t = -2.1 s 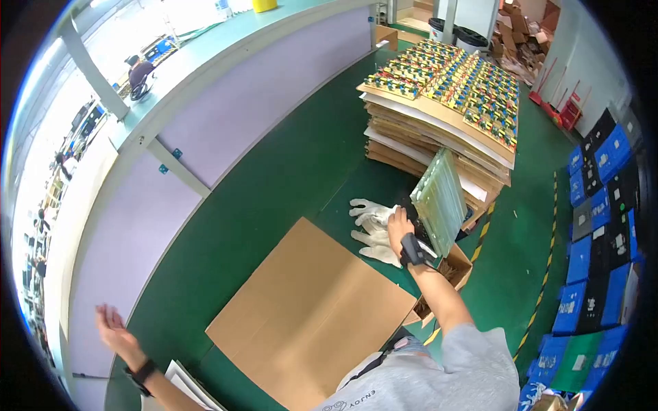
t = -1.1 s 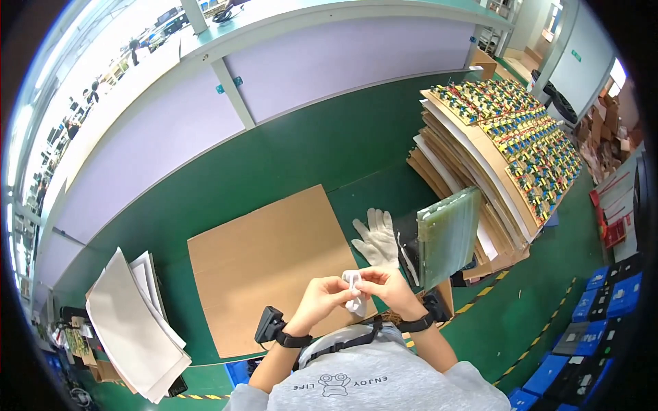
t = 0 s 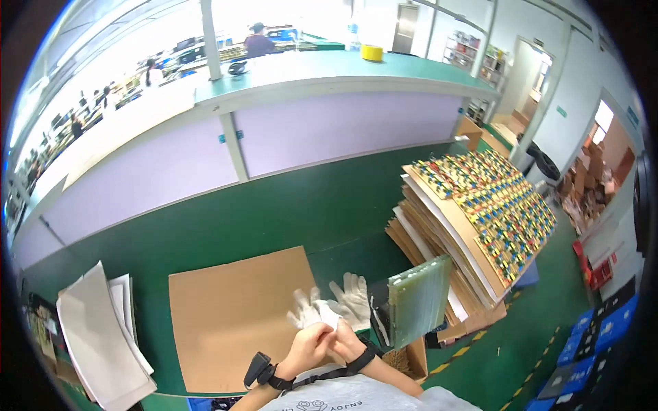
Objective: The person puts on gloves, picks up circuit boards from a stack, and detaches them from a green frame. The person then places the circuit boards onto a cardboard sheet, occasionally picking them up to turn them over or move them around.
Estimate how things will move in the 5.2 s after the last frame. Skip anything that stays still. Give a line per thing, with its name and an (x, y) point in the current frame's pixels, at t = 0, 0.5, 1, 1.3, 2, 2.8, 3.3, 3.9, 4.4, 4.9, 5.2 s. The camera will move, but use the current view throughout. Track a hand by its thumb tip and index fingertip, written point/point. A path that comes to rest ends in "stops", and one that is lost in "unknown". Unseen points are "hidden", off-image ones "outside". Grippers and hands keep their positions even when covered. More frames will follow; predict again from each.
green-cuffed knit glove: (353, 300) (353, 300) (353, 300) (353, 300) (349, 296) (331, 315) (336, 318) hidden hidden hidden hidden
left hand: (331, 336)/(330, 334) (343, 338)/(340, 336) (357, 358)/(355, 356) (359, 358)/(358, 356) (320, 339)/(326, 340) (322, 320)/(328, 313) (349, 303)/(371, 315) (332, 295)/(355, 296) (283, 302)/(293, 295) (181, 358)/(166, 362) (191, 367)/(176, 364)
right hand: (325, 309)/(314, 304) (297, 314)/(294, 296) (354, 287)/(309, 286) (363, 293)/(321, 282) (345, 318)/(352, 317) (327, 329)/(335, 336) (318, 343)/(329, 348) (315, 353)/(324, 355) (307, 376)/(314, 376) (343, 373)/(338, 343) (341, 373)/(336, 345)

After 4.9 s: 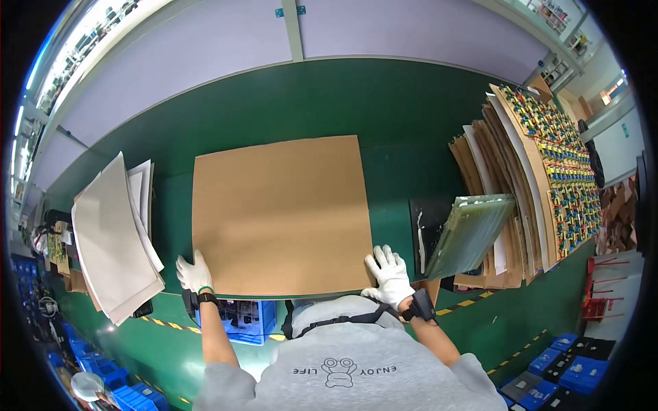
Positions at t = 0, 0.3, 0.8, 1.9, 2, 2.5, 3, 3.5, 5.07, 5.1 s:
yellow circuit board panel: (569, 234) (569, 234) (569, 234) (580, 223) (578, 230) (560, 231) (502, 244) (491, 262) (441, 271) (445, 270)
left hand: (196, 252)/(179, 257) (205, 262)/(190, 260) (238, 221)/(214, 215) (298, 226)/(286, 206) (318, 223)/(311, 203) (439, 253)/(449, 234) (475, 249)/(480, 239) (424, 243)/(413, 211) (414, 273)/(434, 258) (418, 276)/(440, 257)
right hand: (366, 293)/(370, 257) (365, 291)/(367, 258) (551, 220)/(563, 228) (559, 246)/(567, 235) (552, 253)/(564, 242) (526, 249)/(553, 249) (455, 268)/(482, 262) (481, 260)/(489, 263) (427, 283)/(440, 272) (430, 280)/(441, 274)

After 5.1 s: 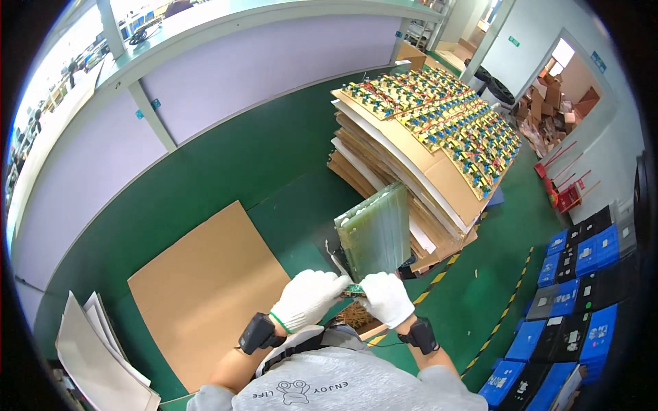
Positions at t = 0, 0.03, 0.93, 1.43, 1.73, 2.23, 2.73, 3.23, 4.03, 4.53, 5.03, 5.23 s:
yellow circuit board panel: (353, 291) (355, 288) (398, 240) (396, 233) (394, 237) (256, 308) (192, 314) (192, 316) hidden hidden hidden hidden
small circuit board: hidden hidden hidden hidden hidden hidden (218, 283) (174, 267) (174, 267) (174, 268) (192, 268) (182, 264)
small circuit board: hidden hidden hidden hidden hidden hidden hidden hidden (214, 301) (205, 302) (198, 296) (198, 296)
left hand: (336, 300)/(346, 279) (340, 301)/(350, 276) (288, 288)/(265, 259) (301, 298)/(280, 269) (309, 309)/(290, 279) (242, 313)/(241, 296) (180, 317)/(188, 309) (169, 307)/(190, 306) (185, 296)/(160, 289) (188, 274)/(171, 261) (196, 271)/(186, 261) (192, 270)/(182, 259)
right hand: (360, 299)/(365, 285) (362, 295)/(368, 286) (389, 246)/(404, 248) (391, 239)/(399, 238) (396, 240)/(401, 244) (259, 275)/(270, 276) (204, 268)/(218, 269) (198, 281)/(209, 285) (214, 281)/(228, 255) (211, 299)/(218, 293) (240, 316)/(245, 309) (250, 311)/(254, 304)

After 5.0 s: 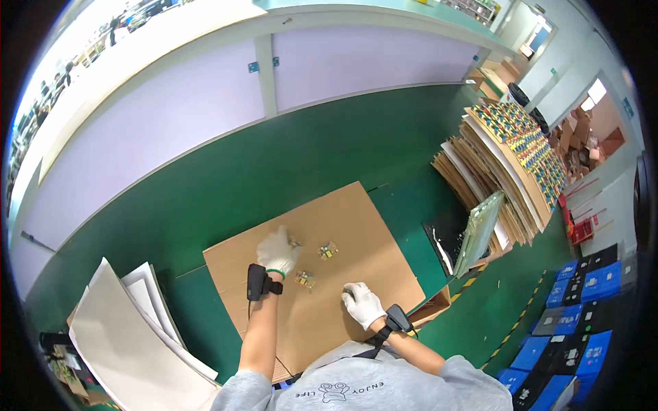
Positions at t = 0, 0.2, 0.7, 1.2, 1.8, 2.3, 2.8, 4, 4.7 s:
yellow circuit board panel: (543, 195) (543, 195) (543, 195) (528, 189) (524, 234) (480, 227) stops
left hand: (297, 247)/(282, 236) (295, 246)/(281, 234) (311, 281)/(284, 272) (318, 287)/(297, 283) (359, 276)/(336, 268) (373, 274)/(351, 263) (384, 270)/(363, 259) (442, 255)/(422, 233) (433, 266)/(419, 246)
right hand: (345, 296)/(347, 289) (363, 291)/(363, 283) (548, 215)/(550, 216) (525, 191)/(535, 196) (527, 238)/(522, 227) (474, 232)/(485, 232) (473, 225)/(476, 232) (478, 238)/(483, 238) (483, 228)/(481, 230)

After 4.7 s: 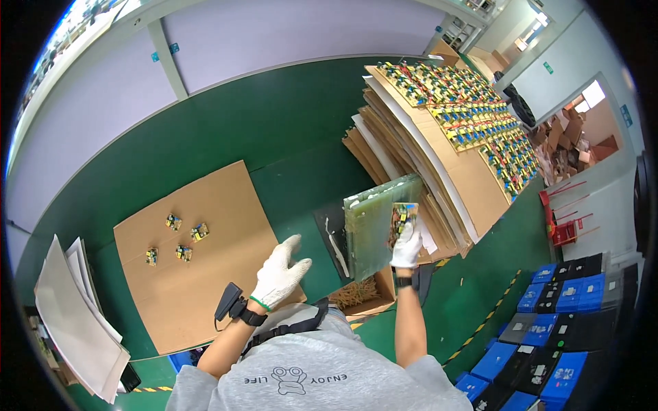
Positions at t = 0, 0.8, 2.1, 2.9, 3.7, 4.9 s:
yellow circuit board panel: (403, 222) (294, 255) (205, 271) (222, 263) hidden hidden
small circuit board: hidden hidden (235, 219) (235, 219) (235, 219) (233, 200)
left hand: (307, 265)/(296, 237) (275, 274)/(282, 266) (186, 259)/(204, 257) (191, 257)/(179, 256) (201, 284)/(170, 271) (185, 245)/(155, 235)
right hand: (404, 223)/(404, 225) (333, 257)/(331, 242) (201, 252)/(217, 246) (224, 234)/(233, 248) (237, 269)/(256, 240) (233, 216)/(259, 200)

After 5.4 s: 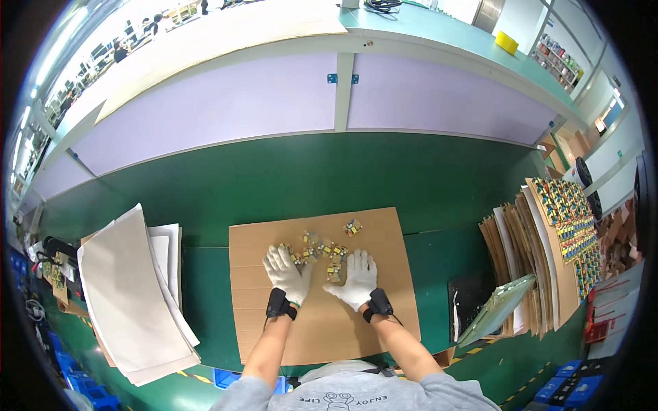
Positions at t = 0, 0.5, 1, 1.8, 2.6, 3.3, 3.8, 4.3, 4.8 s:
yellow circuit board panel: (582, 281) (582, 281) (582, 281) (571, 279) (511, 325) (506, 302) (505, 302) (504, 304) (500, 305)
left hand: (308, 265)/(278, 249) (301, 279)/(282, 258) (302, 283)/(286, 271) (367, 346)/(359, 329) (360, 343)/(365, 331) (367, 344)/(363, 341) stops
right hand: (331, 282)/(353, 255) (328, 268)/(348, 247) (479, 324)/(477, 316) (565, 275)/(573, 282) (504, 319)/(512, 318) (498, 300)/(504, 305) stops

